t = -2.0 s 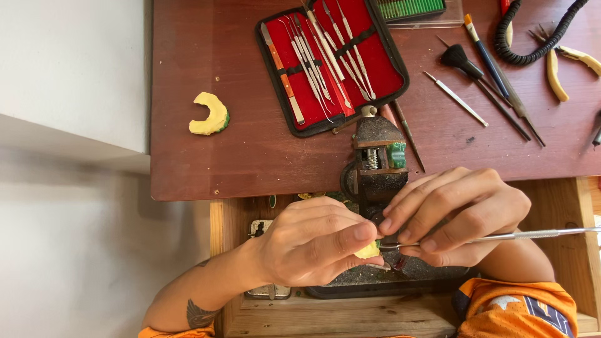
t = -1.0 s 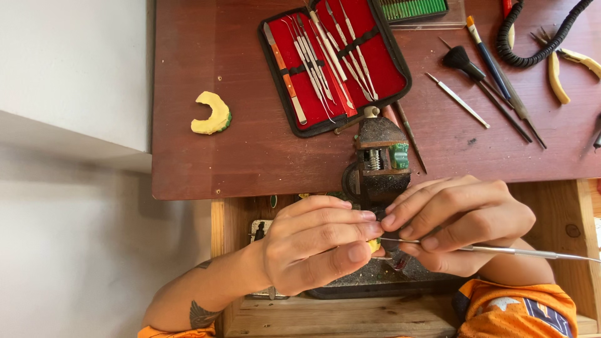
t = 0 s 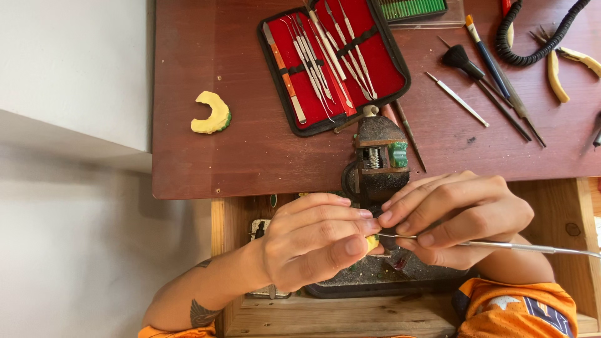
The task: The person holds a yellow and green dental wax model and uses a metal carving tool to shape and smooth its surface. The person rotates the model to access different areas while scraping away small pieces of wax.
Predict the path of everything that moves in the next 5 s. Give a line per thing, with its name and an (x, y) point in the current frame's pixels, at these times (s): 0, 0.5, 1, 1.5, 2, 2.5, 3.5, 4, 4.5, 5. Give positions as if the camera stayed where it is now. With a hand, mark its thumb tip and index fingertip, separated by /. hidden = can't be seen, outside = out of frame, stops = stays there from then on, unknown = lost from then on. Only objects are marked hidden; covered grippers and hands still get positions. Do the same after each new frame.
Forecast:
left hand: (374, 251)/(362, 241) (378, 253)/(363, 242) (377, 252)/(361, 240) (380, 254)/(361, 241) (383, 266)/(356, 215) (382, 265)/(353, 212) (367, 259)/(362, 238) (360, 256)/(366, 253) (366, 266)/(373, 255) (368, 265)/(370, 241)
right hand: (403, 248)/(425, 244) (401, 247)/(423, 242) (401, 249)/(424, 243) (400, 254)/(425, 249) (407, 260)/(428, 251) (406, 258)/(432, 250) (404, 256)/(427, 250) stops

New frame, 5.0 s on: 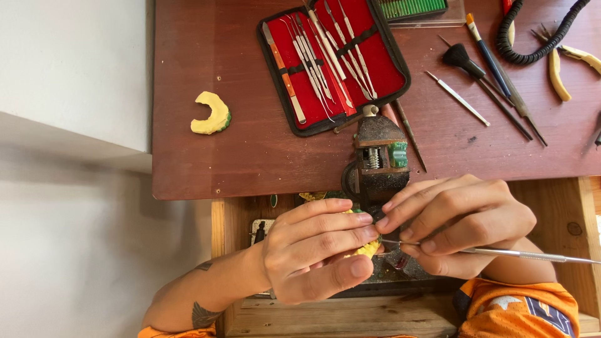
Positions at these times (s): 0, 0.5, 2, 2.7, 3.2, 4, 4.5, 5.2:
double-ended metal carving tool: (491, 252) (489, 252) (495, 249) (497, 247) (495, 245) (484, 239) stops
left hand: (367, 266)/(369, 242) (366, 271)/(370, 255) (366, 261)/(358, 252) (373, 265)/(357, 254) (380, 272)/(352, 248) (353, 271)/(377, 195) stops
right hand: (404, 253)/(431, 253) (402, 252)/(428, 254) (403, 263)/(432, 256) (403, 262)/(435, 255) (403, 258)/(431, 251) (403, 266)/(431, 256) (397, 268)/(426, 258) (398, 270)/(425, 262)

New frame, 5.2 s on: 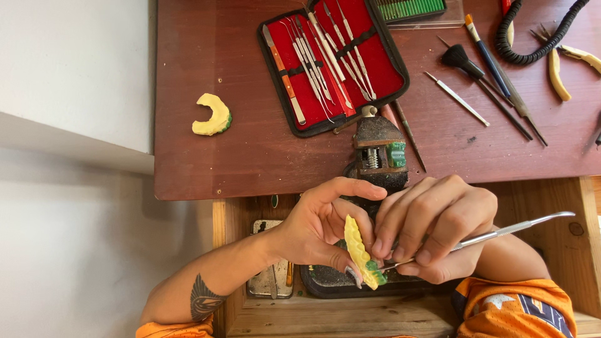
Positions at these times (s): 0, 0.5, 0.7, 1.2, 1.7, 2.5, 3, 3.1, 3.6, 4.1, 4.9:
double-ended metal carving tool: (477, 239) (474, 238) (476, 239) (477, 237) (479, 237) (480, 239) (478, 238) (478, 237) (478, 237) (477, 237) (492, 255)
left hand: (348, 272)/(378, 191) (348, 275)/(380, 195) (348, 274)/(380, 192) (350, 274)/(378, 190) (353, 276)/(375, 188) (356, 275)/(380, 182) (355, 277)/(378, 178) (356, 278)/(377, 179) (356, 278)/(375, 175) (356, 278)/(374, 176) (377, 269)/(360, 245)
right hand: (397, 270)/(423, 262) (397, 268)/(424, 258) (397, 271)/(423, 260) (397, 268)/(422, 257) (396, 266)/(422, 257) (394, 270)/(419, 261) (393, 268)/(418, 259) (395, 269)/(419, 259) (391, 268)/(416, 259) (391, 268)/(415, 256) (397, 254)/(429, 254)

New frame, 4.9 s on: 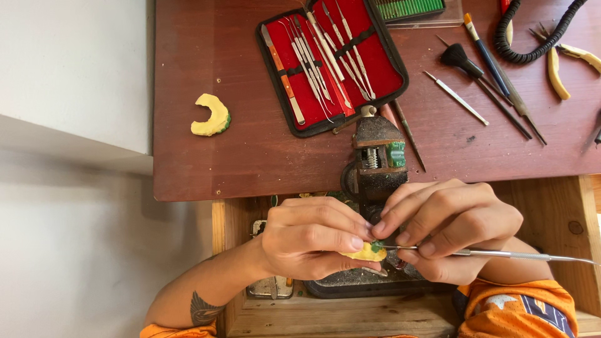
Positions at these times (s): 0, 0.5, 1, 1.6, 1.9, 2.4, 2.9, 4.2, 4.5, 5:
yellow and green dental wax model: (364, 252) (363, 251) (364, 253) (370, 244) (362, 228) (356, 223) (357, 224) (355, 225) (349, 230) (347, 233)
double-ended metal carving tool: (491, 253) (487, 248) (490, 251) (491, 262) (473, 279) (469, 299) (470, 297) (474, 296) (491, 291) (488, 290)
left hand: (376, 269)/(360, 244) (371, 270)/(354, 243) (370, 269)/(356, 247) (362, 252)/(360, 254) (352, 263)/(353, 262) (360, 262)/(359, 265) (359, 262)/(359, 265) (358, 267)/(357, 267) (348, 275)/(355, 280) (347, 284)/(355, 283)
right hand: (397, 253)/(428, 253) (397, 259)/(425, 253) (396, 269)/(425, 260) (395, 263)/(422, 262) (398, 265)/(425, 272) (386, 264)/(408, 271) (385, 266)/(412, 274) (389, 267)/(415, 279) (404, 286)/(430, 286) (399, 280)/(419, 282)

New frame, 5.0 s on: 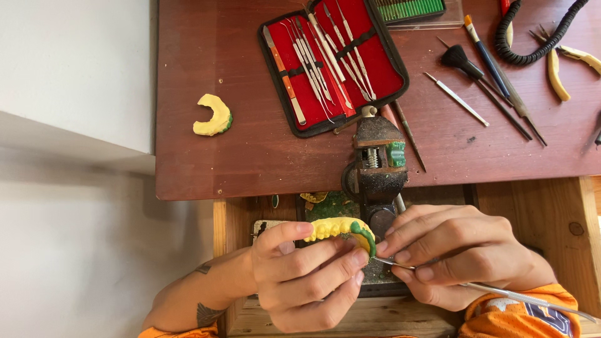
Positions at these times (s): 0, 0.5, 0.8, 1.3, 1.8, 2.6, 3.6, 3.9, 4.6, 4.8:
yellow and green dental wax model: (347, 232) (347, 232) (348, 234) (348, 235) (348, 232) (350, 230) (354, 235) (354, 236) (357, 240) (358, 240)
double-ended metal carving tool: (486, 288) (479, 292) (478, 294) (473, 291) (471, 286) (477, 287) (490, 283) (489, 275) (486, 262) (484, 261)
left hand: (347, 282)/(355, 281) (346, 280)/(354, 281) (342, 288)/(355, 284) (342, 290)/(353, 286) (341, 284)/(350, 284) (350, 273)/(356, 276) (350, 280)/(358, 280) (349, 282)/(358, 282) (346, 284)/(354, 292) (347, 287)/(353, 294)
right hand: (399, 279)/(419, 280) (393, 278)/(415, 281) (393, 276)/(420, 287) (391, 276)/(419, 287) (392, 274)/(418, 281) (390, 269)/(414, 279) (406, 274)/(425, 277) (411, 276)/(428, 270) (400, 273)/(434, 268) (401, 272)/(433, 267)

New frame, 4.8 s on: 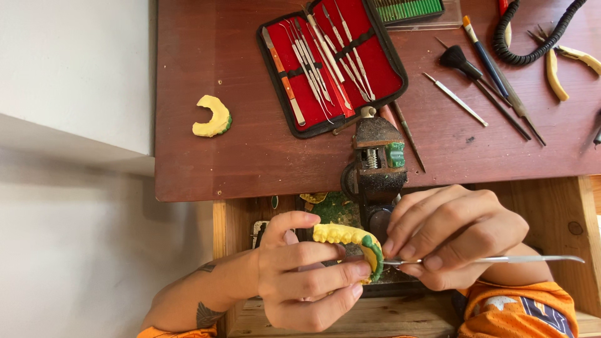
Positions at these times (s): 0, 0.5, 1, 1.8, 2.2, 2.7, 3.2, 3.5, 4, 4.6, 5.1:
yellow and green dental wax model: (358, 240) (358, 241) (362, 249) (367, 257) stops
double-ended metal carving tool: (484, 260) (483, 257) (489, 260) (491, 265) (492, 261) (493, 263) (494, 258) (496, 262) (495, 266) (491, 265) (493, 271)
left hand: (347, 287)/(353, 293) (346, 287)/(354, 293) (344, 294)/(356, 299) (348, 297)/(353, 306) (350, 299)/(353, 309) (353, 301)/(353, 310) (352, 300)/(354, 310) (351, 300)/(353, 312) (354, 298)/(352, 311) (350, 302)/(350, 311) (345, 303)/(350, 311)
right hand: (401, 272)/(433, 267) (401, 272)/(434, 266) (407, 277)/(438, 271) (412, 291)/(439, 284) (411, 281)/(440, 276) (412, 283)/(439, 279) (414, 284)/(440, 276) (414, 288)/(439, 281) (414, 290)/(441, 286) (419, 288)/(440, 286) (421, 291)/(443, 290)

